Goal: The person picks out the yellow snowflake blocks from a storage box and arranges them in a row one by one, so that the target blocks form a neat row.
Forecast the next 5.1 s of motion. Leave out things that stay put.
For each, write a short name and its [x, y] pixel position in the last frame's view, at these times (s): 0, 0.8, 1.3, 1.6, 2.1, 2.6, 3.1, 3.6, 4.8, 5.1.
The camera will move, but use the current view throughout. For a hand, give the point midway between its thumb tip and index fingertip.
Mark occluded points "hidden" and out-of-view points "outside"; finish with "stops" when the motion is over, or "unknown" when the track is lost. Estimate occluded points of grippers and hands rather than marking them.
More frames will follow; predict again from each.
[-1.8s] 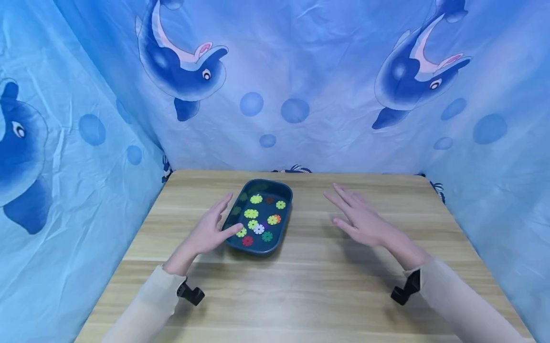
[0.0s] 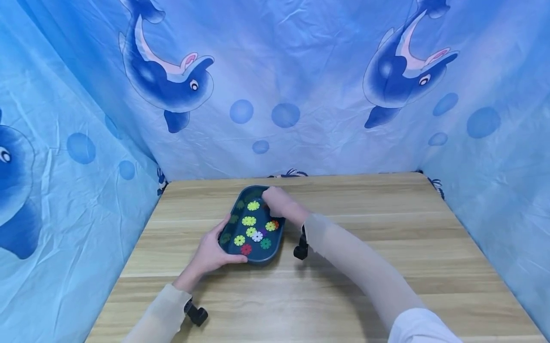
yellow snowflake block: hidden [309, 194] [308, 207] stops
yellow snowflake block: [271, 226] [271, 226] [271, 226] [271, 226] [271, 226] [268, 227] [278, 201] [312, 189] [322, 210] [322, 210]
right hand: [263, 208] [302, 195] [304, 210] [299, 201] [258, 218] [262, 230] [271, 204] [307, 193] [306, 197] [281, 194]

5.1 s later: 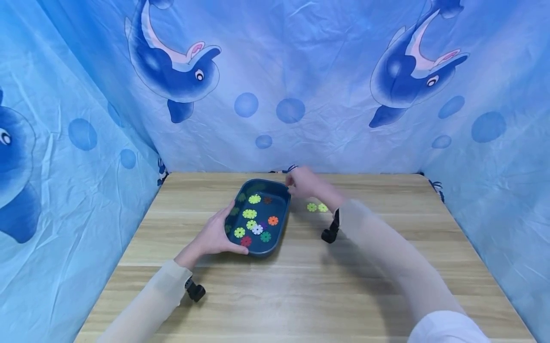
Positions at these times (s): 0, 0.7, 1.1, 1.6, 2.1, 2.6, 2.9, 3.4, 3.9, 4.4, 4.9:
yellow snowflake block: [240, 232] [240, 232] [238, 234] [238, 233] [260, 199] [304, 182] [316, 187] [328, 192] [332, 198] [333, 205] [334, 208]
right hand: [282, 190] [232, 229] [231, 237] [230, 237] [251, 203] [296, 186] [310, 190] [321, 195] [327, 201] [328, 210] [330, 212]

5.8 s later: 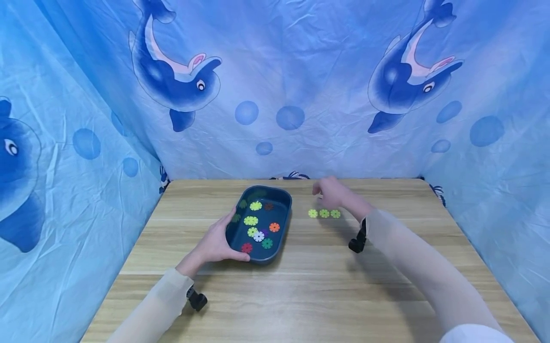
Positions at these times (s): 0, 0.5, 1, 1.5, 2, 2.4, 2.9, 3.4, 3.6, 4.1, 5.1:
yellow snowflake block: [253, 232] [253, 232] [253, 232] [253, 232] [249, 233] [244, 230] [249, 221] [277, 192] [287, 188] [303, 185] [331, 191]
right hand: [312, 197] [280, 196] [253, 212] [242, 231] [240, 238] [235, 235] [245, 221] [270, 194] [280, 191] [295, 188] [325, 194]

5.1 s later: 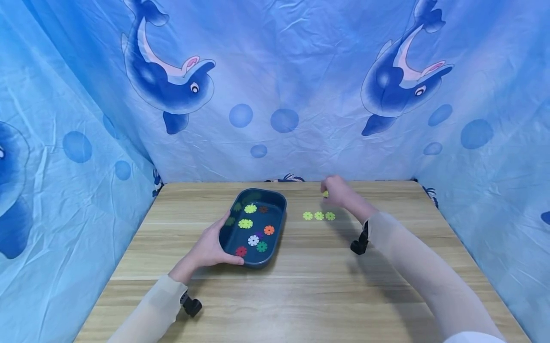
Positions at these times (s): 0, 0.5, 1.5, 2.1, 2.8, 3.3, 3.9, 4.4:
yellow snowflake block: [326, 193] [332, 200] [339, 214] stops
right hand: [319, 196] [327, 203] [335, 218] [332, 209] [284, 188] [252, 196] [240, 211] [238, 219]

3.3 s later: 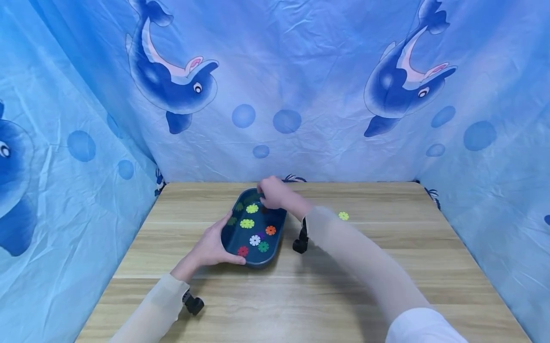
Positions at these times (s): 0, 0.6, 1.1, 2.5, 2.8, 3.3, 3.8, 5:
yellow snowflake block: [245, 223] [245, 223] [245, 223] [249, 212] [254, 206] [271, 194] [291, 187] [339, 194]
right hand: [254, 196] [242, 211] [240, 219] [242, 215] [250, 208] [264, 196] [285, 188] [334, 196]

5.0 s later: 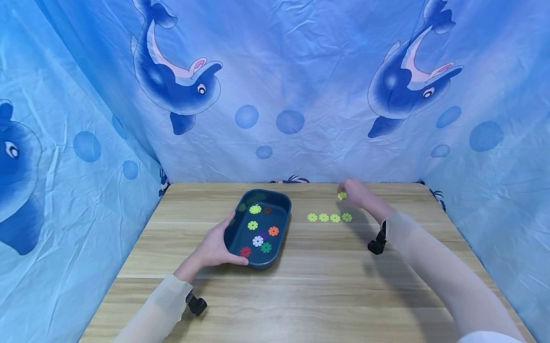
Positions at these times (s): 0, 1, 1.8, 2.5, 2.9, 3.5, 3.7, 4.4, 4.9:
yellow snowflake block: [342, 195] [354, 214] stops
right hand: [337, 197] [352, 216] [350, 218] [315, 197] [275, 192] [242, 217] [242, 220] [244, 220] [246, 226]

